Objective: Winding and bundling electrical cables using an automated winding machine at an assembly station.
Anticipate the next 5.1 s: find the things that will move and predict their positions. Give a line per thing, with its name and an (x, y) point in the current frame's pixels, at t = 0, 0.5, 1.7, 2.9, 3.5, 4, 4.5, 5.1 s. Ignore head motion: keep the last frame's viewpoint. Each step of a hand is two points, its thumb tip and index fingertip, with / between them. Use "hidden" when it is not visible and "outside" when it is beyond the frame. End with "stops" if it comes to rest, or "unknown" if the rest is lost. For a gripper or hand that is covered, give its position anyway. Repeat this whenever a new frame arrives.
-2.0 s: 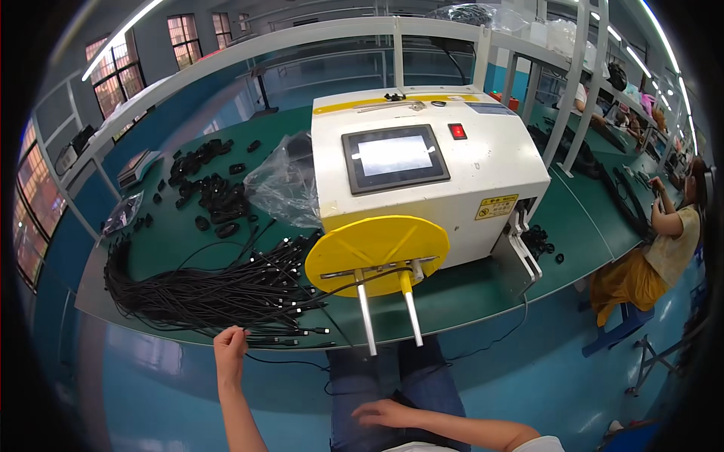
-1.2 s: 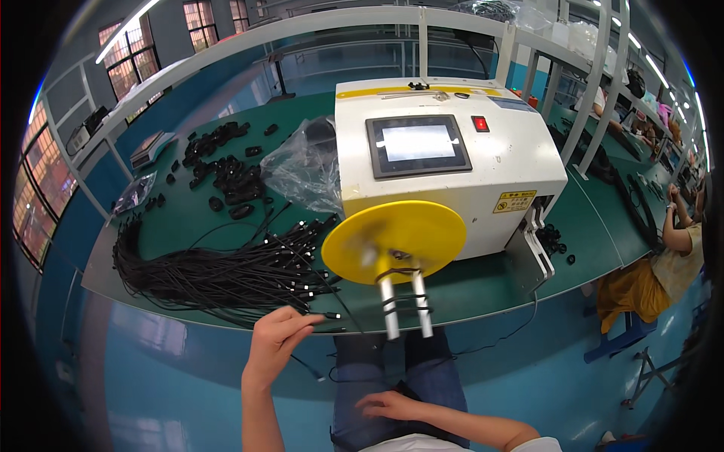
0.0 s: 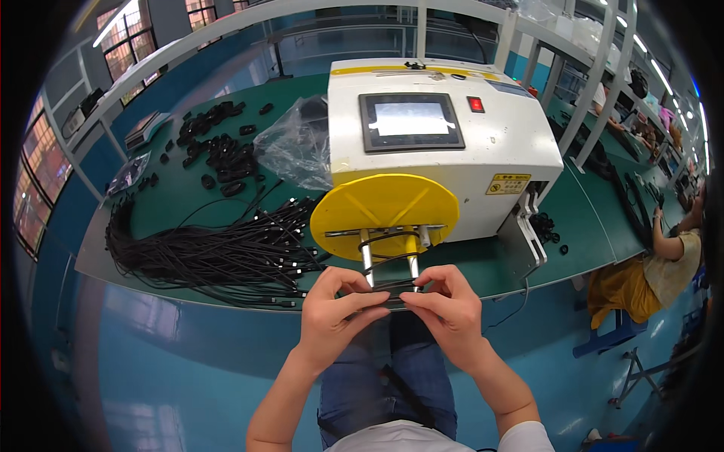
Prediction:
black cable (first): (394, 296) (391, 294) (396, 275) (385, 285) (383, 282) (409, 304) (433, 324) (436, 320)
left hand: (381, 310)/(381, 290) (371, 316)/(375, 292) (380, 280)/(381, 235) (387, 299)/(397, 255) (384, 293)/(388, 267) (394, 351)/(394, 335) (439, 344)/(446, 334) (452, 335)/(455, 327)
right hand: (412, 302)/(407, 292) (408, 304)/(394, 291) (406, 253)/(404, 236) (384, 286)/(378, 280) (389, 297)/(383, 287) (399, 356)/(397, 350) (439, 333)/(441, 337) (446, 322)/(444, 324)

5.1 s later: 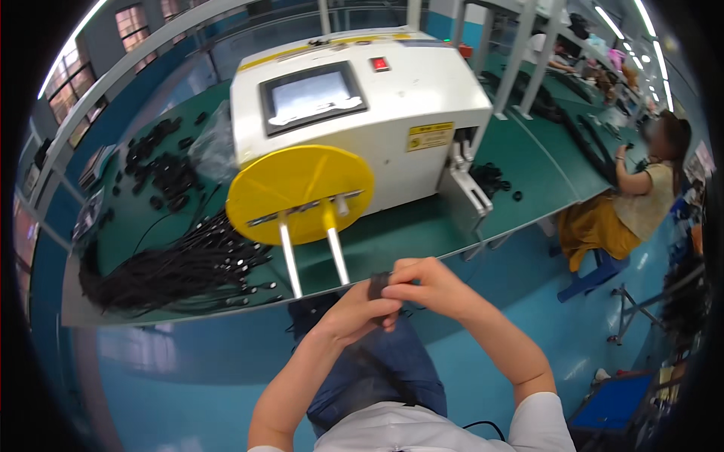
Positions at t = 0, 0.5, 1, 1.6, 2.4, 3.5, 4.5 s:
black cable (first): (379, 292) (372, 301) (371, 303) (374, 306) (386, 314) (371, 308) (393, 316)
small black ring band: hidden hidden (499, 181) (517, 157) hidden (395, 297) (408, 291)
left hand: (398, 305)/(402, 295) (391, 315)/(384, 303) (391, 311)/(386, 299) (392, 318)/(390, 306) (403, 309)/(397, 298) (397, 306)/(388, 293) (405, 309)/(401, 298)
right hand: (390, 293)/(389, 295) (519, 205)/(517, 199) (499, 181)/(500, 177) (521, 151)/(513, 155) (405, 297)/(399, 297) (396, 302)/(391, 303) (405, 298)/(397, 296)

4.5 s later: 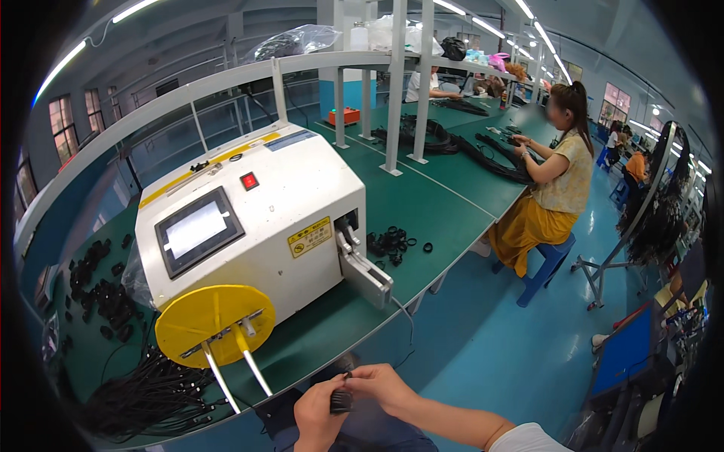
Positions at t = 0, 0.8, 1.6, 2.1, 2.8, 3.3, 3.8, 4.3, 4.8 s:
black cable (first): (339, 401) (311, 395) (311, 397) (318, 396) (321, 398) (321, 400) (311, 400) (326, 398) (333, 395)
left hand: (347, 393)/(338, 386) (324, 392)/(311, 384) (332, 397)/(317, 384) (330, 402)/(318, 388) (341, 406)/(323, 392) (340, 408)/(320, 380) (333, 423)/(318, 384) (318, 406)/(302, 378) (324, 403)/(318, 397)
right hand: (346, 382)/(339, 382) (415, 253)/(414, 247) (334, 384)/(331, 389) (324, 413)/(309, 409) (327, 405)/(316, 386) (320, 409)/(311, 376) (319, 410)/(308, 375) (327, 387)/(315, 369) (326, 380)/(317, 375)

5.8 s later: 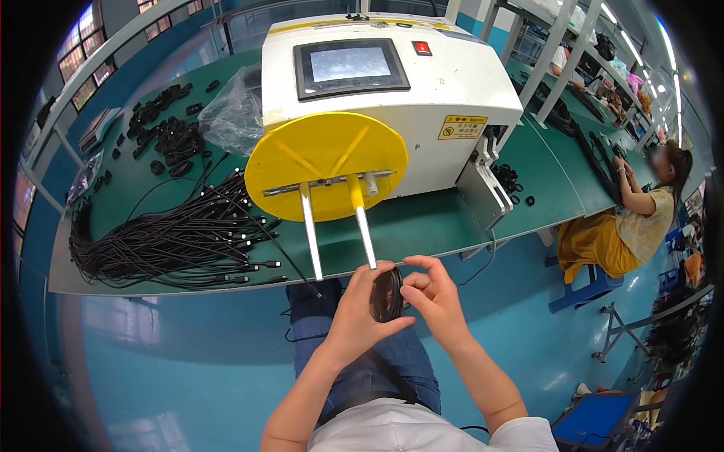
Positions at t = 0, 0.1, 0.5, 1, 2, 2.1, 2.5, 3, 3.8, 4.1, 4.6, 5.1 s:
black cable (first): (387, 294) (389, 295) (390, 295) (393, 293) (391, 284) (391, 285) (390, 287) (395, 294) (379, 305) (396, 302) (379, 297) (344, 300)
left hand: (410, 323)/(394, 266) (410, 323)/(395, 268) (408, 318)/(394, 273) (389, 303)/(384, 292) (383, 291)/(381, 290) (381, 290)/(379, 291) (385, 300)/(381, 297) (392, 313)/(388, 294) (384, 317)/(375, 293) (374, 303)/(375, 283) (352, 292)/(356, 276) (355, 315)/(351, 281)
right hand: (405, 289)/(403, 263) (406, 290)/(404, 264) (401, 297)/(399, 267) (395, 303)/(394, 267) (397, 293)/(399, 253) (399, 294)/(401, 253) (392, 294)/(398, 254) (411, 277)/(400, 242) (388, 306)/(373, 276) (403, 300)/(390, 271) (399, 292)/(383, 275) (366, 284)/(352, 271)

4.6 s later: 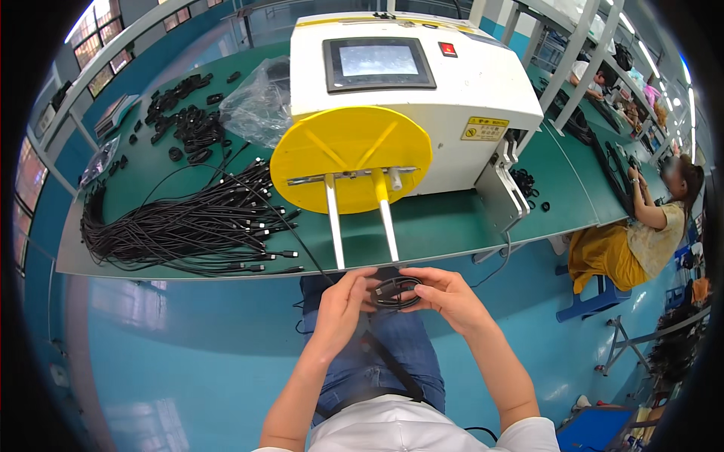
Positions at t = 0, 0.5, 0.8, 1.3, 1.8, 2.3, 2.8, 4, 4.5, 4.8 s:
black cable (first): (396, 293) (361, 293) (363, 306) (360, 297) (368, 303) (368, 305) (367, 303) (375, 311) (370, 307) (362, 303)
left hand: (370, 287)/(375, 270) (372, 308)/(370, 276) (372, 310)/(380, 288) (364, 303)/(374, 275) (377, 310)/(381, 280) (377, 316)/(382, 285) (377, 305)/(378, 278) (356, 304)/(367, 281) (352, 299)/(362, 279) (354, 297)/(353, 273)
right hand: (417, 288)/(401, 271) (384, 279)/(371, 265) (371, 287)/(357, 276) (368, 309)/(365, 299) (377, 315)/(369, 315) (376, 312)/(371, 312) (379, 311)/(371, 302) (376, 317)/(372, 313) (369, 314)/(365, 311) (363, 314)/(361, 307)

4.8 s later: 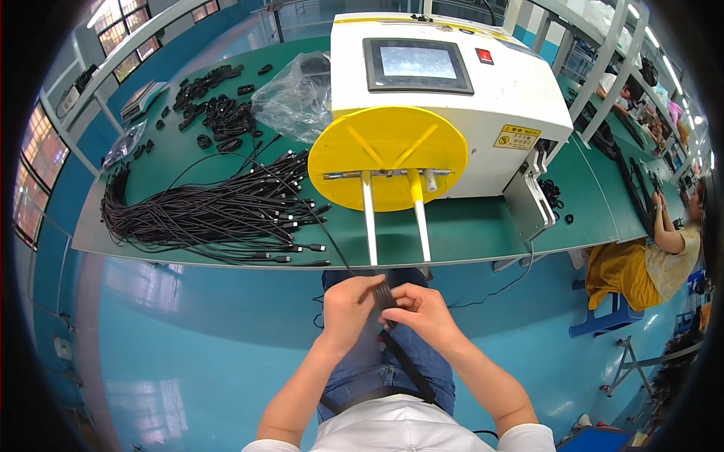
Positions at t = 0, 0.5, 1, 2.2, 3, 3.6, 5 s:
black cable (first): (385, 302) (363, 291) (348, 293) (290, 257) hidden hidden hidden
black cable (second): (334, 243) (334, 243) (334, 243) (334, 243) (333, 229) (342, 236) (409, 193)
left hand: (377, 295)/(377, 271) (335, 275)/(358, 256) (319, 261)/(351, 277) (275, 243)/(292, 235) (287, 174)/(288, 168) (283, 206)/(290, 190) (400, 178)/(392, 172)
right hand: (385, 312)/(383, 306) (414, 287)/(412, 272) (398, 299)/(393, 290) (390, 256)/(384, 245) (396, 256)/(393, 247) (396, 262)/(389, 255) (424, 213)/(428, 204)

